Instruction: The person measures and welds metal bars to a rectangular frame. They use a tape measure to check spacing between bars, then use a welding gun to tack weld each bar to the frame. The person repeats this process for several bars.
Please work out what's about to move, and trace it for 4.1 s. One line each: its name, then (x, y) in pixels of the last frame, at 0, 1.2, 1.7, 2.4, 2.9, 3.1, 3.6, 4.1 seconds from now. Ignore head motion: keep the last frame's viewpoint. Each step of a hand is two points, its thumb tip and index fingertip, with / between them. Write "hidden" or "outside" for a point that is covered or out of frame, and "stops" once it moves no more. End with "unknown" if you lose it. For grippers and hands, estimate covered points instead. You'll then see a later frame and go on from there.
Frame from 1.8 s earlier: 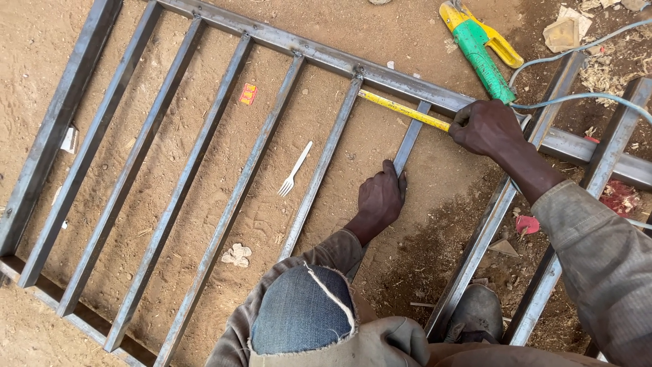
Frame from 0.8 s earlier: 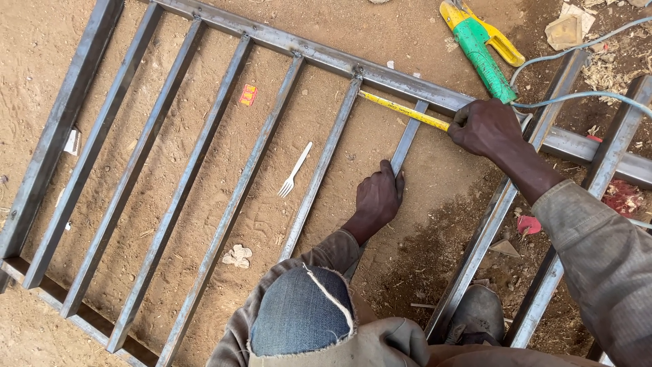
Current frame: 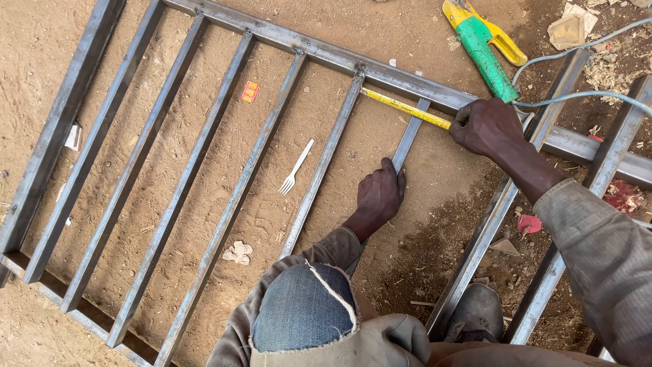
orange tape measure with yellow blade: (434, 119) (462, 158) (446, 196) stops
green and yellow welding electrode holder: (481, 47) (481, 47) (481, 47) (486, 58) (486, 109) (486, 110) (483, 112) (481, 113)
right hand: (457, 125)/(456, 127) (439, 126)/(444, 126) (459, 99)/(456, 92) (492, 76)/(490, 59) (466, 130)/(487, 91) (464, 130)/(483, 87) (461, 131)/(481, 91) (459, 132)/(478, 92)

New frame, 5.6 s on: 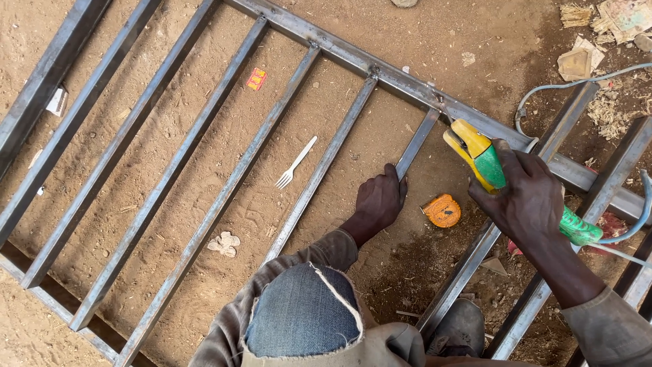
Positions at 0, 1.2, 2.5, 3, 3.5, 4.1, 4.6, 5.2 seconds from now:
green and yellow welding electrode holder: (491, 167) (486, 168) (480, 162) (480, 161) (480, 161) (477, 160) (474, 159) (479, 164)
left hand: (407, 177)/(394, 177) (406, 181)/(391, 161) (408, 177)/(395, 177) stops
right hand: (472, 184)/(496, 141) (472, 182)/(491, 143) (465, 183)/(487, 138) (465, 182)/(487, 138) (464, 177)/(484, 136) (460, 179)/(482, 135) (459, 179)/(479, 134) (464, 181)/(486, 140)

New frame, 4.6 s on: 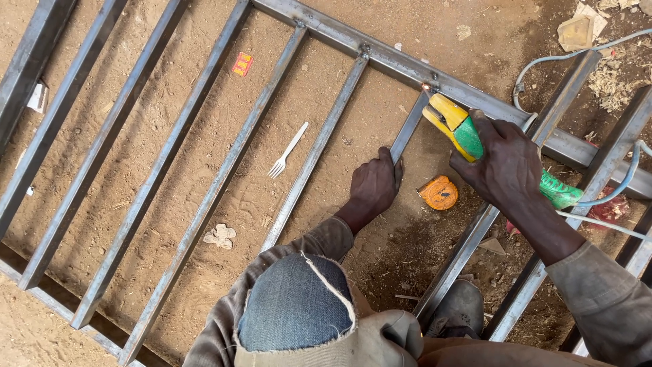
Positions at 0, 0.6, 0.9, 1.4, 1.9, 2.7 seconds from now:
right hand: (455, 159)/(474, 111) (460, 160)/(481, 117) stops

